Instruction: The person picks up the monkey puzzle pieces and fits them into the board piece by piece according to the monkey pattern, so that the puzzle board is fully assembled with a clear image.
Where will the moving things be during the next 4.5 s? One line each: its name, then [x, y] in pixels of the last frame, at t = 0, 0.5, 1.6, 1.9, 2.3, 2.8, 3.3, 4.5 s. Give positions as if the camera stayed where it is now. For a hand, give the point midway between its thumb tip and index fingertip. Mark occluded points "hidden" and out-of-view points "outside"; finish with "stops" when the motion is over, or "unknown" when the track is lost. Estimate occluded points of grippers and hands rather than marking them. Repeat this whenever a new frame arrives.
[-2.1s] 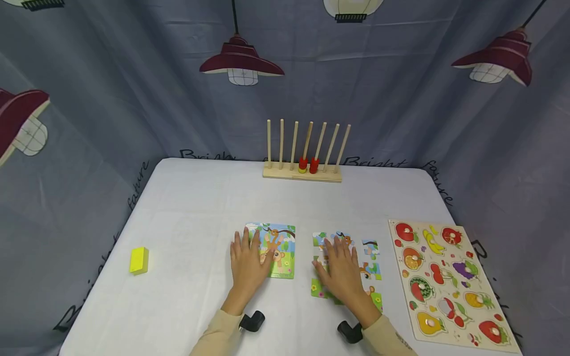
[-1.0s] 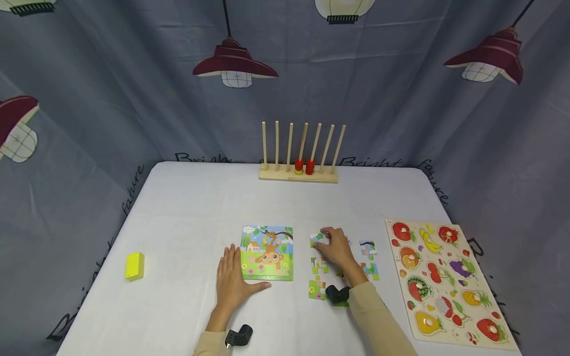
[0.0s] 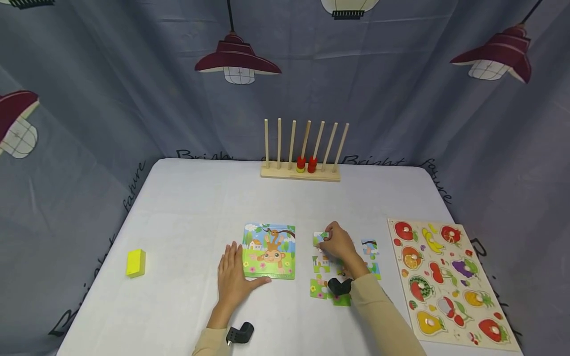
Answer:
corner puzzle piece with cloud: [320, 238] [319, 238] [263, 235] [255, 233] stops
right hand: [328, 240] [328, 235] [273, 234] [267, 231] [266, 231] [265, 232] [263, 253] [260, 250]

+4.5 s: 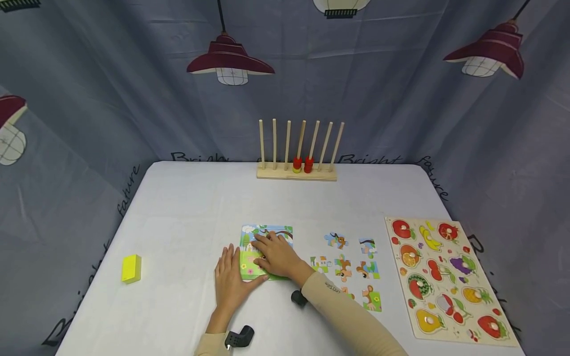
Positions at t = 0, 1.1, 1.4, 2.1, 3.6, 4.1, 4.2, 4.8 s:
blue puzzle piece with monkey tail: [336, 239] [336, 239] [336, 239] [336, 240] [334, 239] [328, 238] [324, 238] [295, 243]
right hand: [257, 252] [328, 224] [344, 227] [346, 239] [347, 239] [340, 235] [336, 236] [308, 240]

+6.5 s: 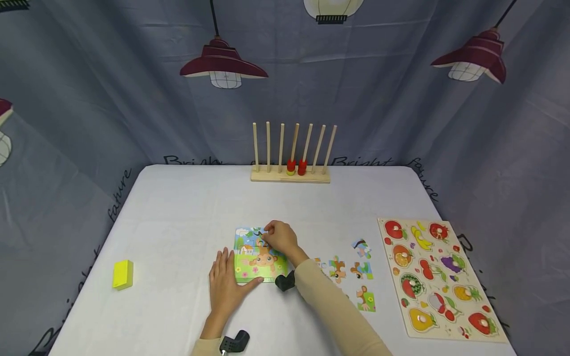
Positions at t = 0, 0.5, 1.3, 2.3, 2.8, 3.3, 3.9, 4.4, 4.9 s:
right hand: [268, 235] [265, 236] [266, 239] [256, 248] [271, 247] [344, 234] [377, 246] [373, 247] [372, 247]

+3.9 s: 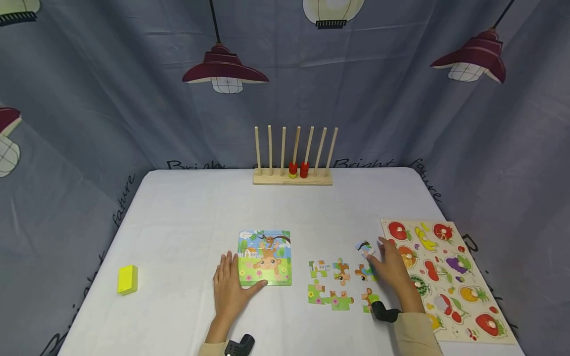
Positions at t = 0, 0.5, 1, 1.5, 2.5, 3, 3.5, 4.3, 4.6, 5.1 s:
corner puzzle piece with branch: [366, 249] [367, 250] [368, 249] [367, 252] [334, 252] [294, 247] [283, 244] [281, 240] stops
right hand: [381, 247] [377, 248] [376, 249] [380, 251] [347, 250] [305, 247] [293, 243] [290, 243] [290, 243] [280, 247]

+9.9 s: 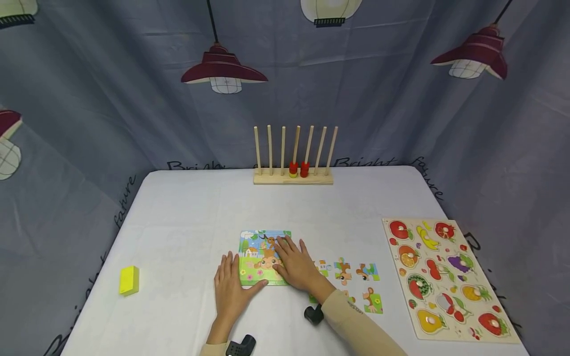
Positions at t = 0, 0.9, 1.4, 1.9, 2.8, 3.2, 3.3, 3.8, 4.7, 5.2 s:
right hand: [279, 255] [263, 265] [261, 263] [266, 256] [325, 250] [331, 262] stops

